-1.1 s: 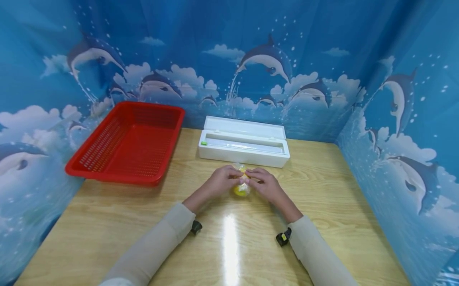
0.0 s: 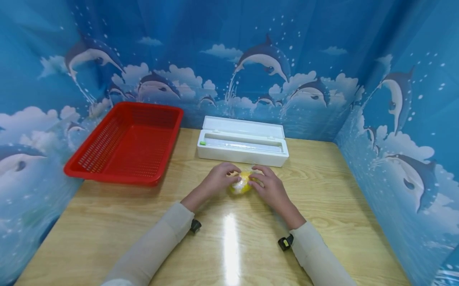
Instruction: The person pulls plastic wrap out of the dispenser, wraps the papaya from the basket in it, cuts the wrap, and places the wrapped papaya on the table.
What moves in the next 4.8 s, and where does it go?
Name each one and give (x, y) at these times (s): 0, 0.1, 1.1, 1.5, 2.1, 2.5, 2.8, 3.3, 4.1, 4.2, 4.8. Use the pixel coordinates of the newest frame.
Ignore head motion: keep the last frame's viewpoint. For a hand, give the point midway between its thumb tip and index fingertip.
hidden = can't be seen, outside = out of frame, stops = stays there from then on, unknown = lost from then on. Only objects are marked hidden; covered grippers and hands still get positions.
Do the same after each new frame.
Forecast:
right hand: (248, 181) (248, 181) (243, 182) (243, 180) (243, 182) (244, 191) (242, 192) (240, 187) (242, 184) stops

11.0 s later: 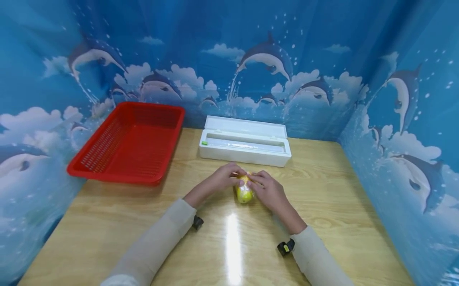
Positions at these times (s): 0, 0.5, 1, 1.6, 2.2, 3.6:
yellow papaya in plastic wrap: (244, 189) (239, 187) (234, 186) (227, 185) (229, 183) (239, 183)
left hand: (245, 179) (234, 180) (226, 179) (221, 177) (224, 177) (236, 179)
right hand: (247, 179) (245, 181) (240, 184) (235, 184) (234, 183) (243, 181)

